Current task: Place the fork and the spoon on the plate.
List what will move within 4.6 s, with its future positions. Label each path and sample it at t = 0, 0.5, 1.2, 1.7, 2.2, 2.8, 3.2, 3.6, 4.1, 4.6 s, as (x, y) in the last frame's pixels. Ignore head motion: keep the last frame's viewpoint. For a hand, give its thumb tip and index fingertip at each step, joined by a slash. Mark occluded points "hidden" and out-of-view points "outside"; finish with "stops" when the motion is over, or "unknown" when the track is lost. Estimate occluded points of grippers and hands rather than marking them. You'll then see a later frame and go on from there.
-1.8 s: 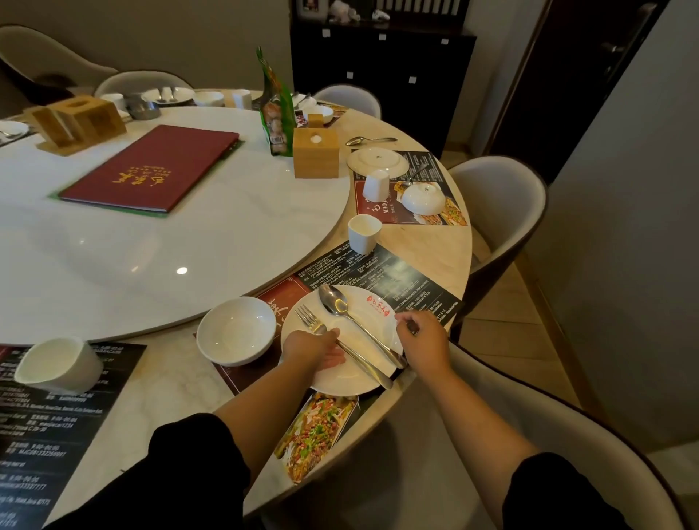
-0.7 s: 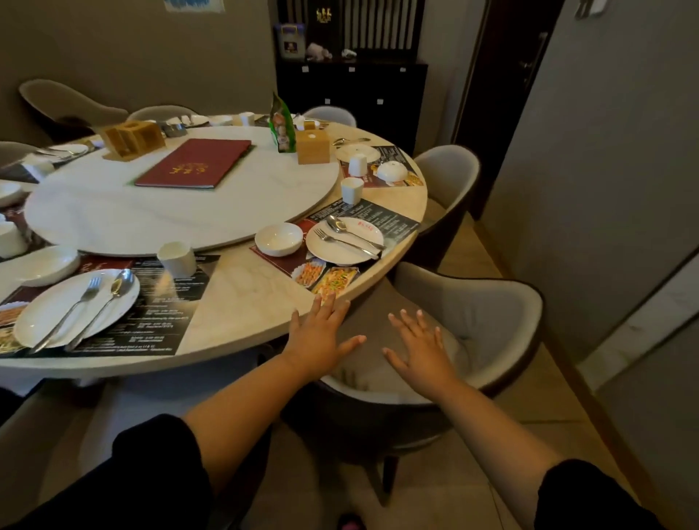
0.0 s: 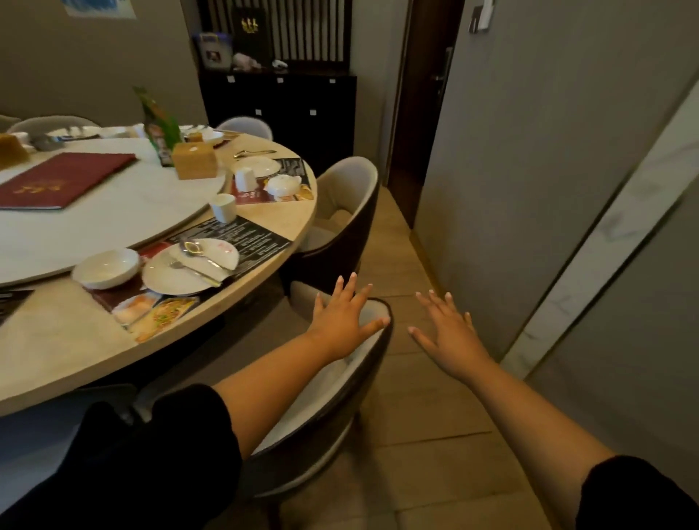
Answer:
small white bowl: (283, 185) (283, 185) (283, 185) (283, 185) (285, 184) (281, 169) (282, 179) stops
left hand: (388, 317)/(371, 282) (422, 248)/(403, 229) (380, 181)/(360, 174) (319, 170)/(296, 170) (278, 166)/(270, 169) (264, 157)/(271, 168) (267, 164)/(270, 180) (269, 171)/(273, 190) (270, 187)/(243, 197) (269, 191)/(244, 196)
right hand: (409, 322)/(419, 287) (439, 255)/(439, 232) (398, 184)/(390, 170) (327, 175)/(313, 162) (298, 192)/(276, 170) (289, 162)/(272, 168) (278, 161)/(273, 170) (280, 164)/(275, 174) (247, 173)/(231, 166) (236, 173)/(227, 163)

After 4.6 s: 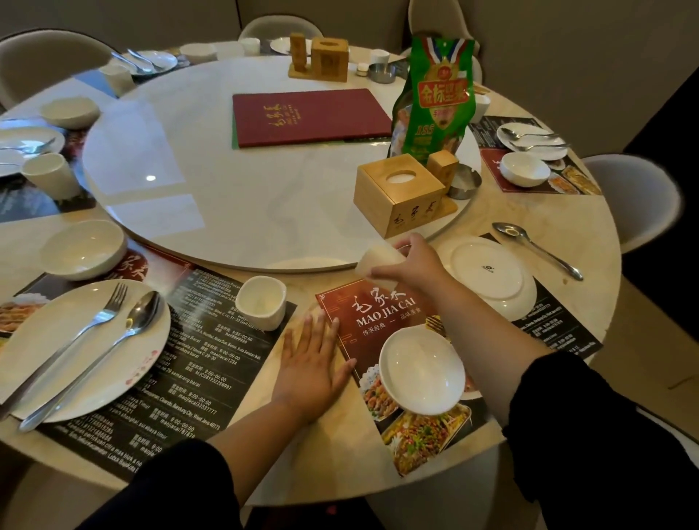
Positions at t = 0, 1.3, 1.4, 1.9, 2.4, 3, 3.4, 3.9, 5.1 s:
small white cup: (380, 266) (352, 284) stops
white plate with red lettering: (488, 278) (481, 275) (479, 275) (482, 277) (481, 278) (498, 265) (516, 257) (489, 280) (495, 279)
left hand: (353, 357)/(333, 312) (444, 242)/(451, 259) (440, 244)/(439, 261) (446, 257)/(431, 259) (447, 264)/(431, 265) (469, 243)/(457, 245) (474, 216)/(461, 232) (455, 231)/(448, 253) (547, 472)/(498, 406)
right hand: (366, 271)/(393, 241) (497, 281)/(518, 267) (491, 282)/(511, 262) (489, 287)/(507, 265) (489, 291)/(512, 265) (525, 288)/(517, 260) (584, 245)/(564, 244) (550, 264)/(532, 277) (570, 422)/(555, 377)

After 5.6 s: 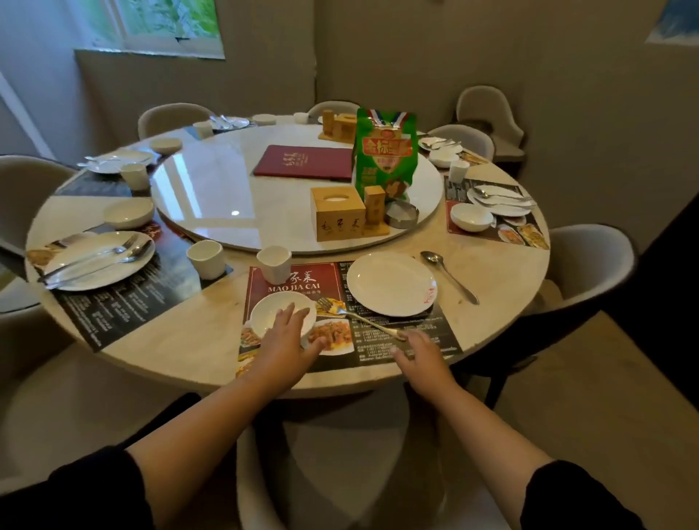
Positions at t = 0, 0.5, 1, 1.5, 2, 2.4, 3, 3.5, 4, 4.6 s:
small white bowl: (282, 315) (282, 315) (282, 315) (282, 315) (282, 315) (282, 315) (282, 315) (284, 318) (257, 315) (244, 301)
white plate with red lettering: (392, 284) (392, 284) (392, 284) (392, 284) (392, 284) (392, 284) (392, 284) (386, 293) (366, 305) (344, 316)
metal fork: (363, 319) (342, 316) (352, 332) (338, 335) (370, 299) (367, 309) (353, 320) stops
metal spoon: (449, 275) (449, 275) (449, 275) (442, 277) (405, 286) (389, 296) (383, 308) stops
left hand: (325, 335)/(308, 304) (325, 330)/(312, 309) (363, 322)/(359, 330) (358, 312)/(354, 318) (391, 278)/(384, 279) (389, 286)/(384, 287) (367, 257)/(355, 257) (263, 320)/(245, 313) (235, 336)/(226, 324) (220, 320)/(213, 306)
right hand: (392, 348)/(397, 332) (360, 322)/(359, 323) (407, 298)/(404, 296) (455, 276)/(457, 271) (427, 276)/(421, 271) (415, 280)/(409, 278) (432, 275)/(428, 269) (432, 295)/(425, 286) (411, 314)/(408, 304) (390, 330)/(389, 319)

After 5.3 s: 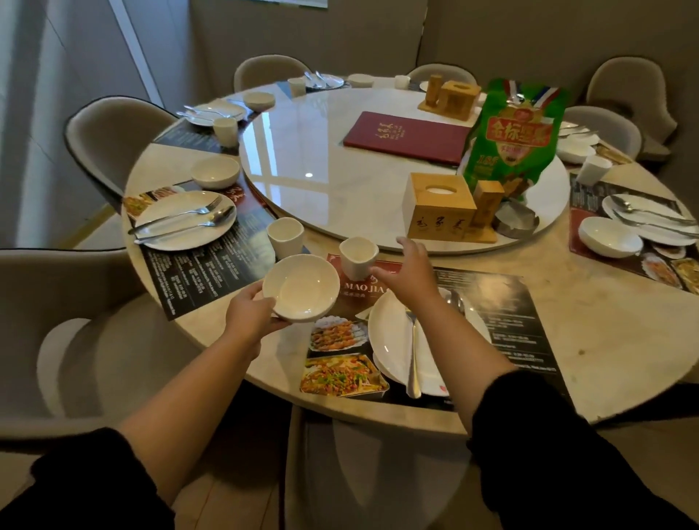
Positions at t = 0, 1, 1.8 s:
small white bowl: (300, 287) (353, 263) (354, 259)
small white cup: (357, 258) (450, 256) (542, 296)
left hand: (274, 305)/(268, 285) (330, 274)/(325, 259) (412, 268)/(392, 235)
right hand: (372, 267)/(399, 237) (431, 258)/(466, 236) (522, 298)/(563, 282)

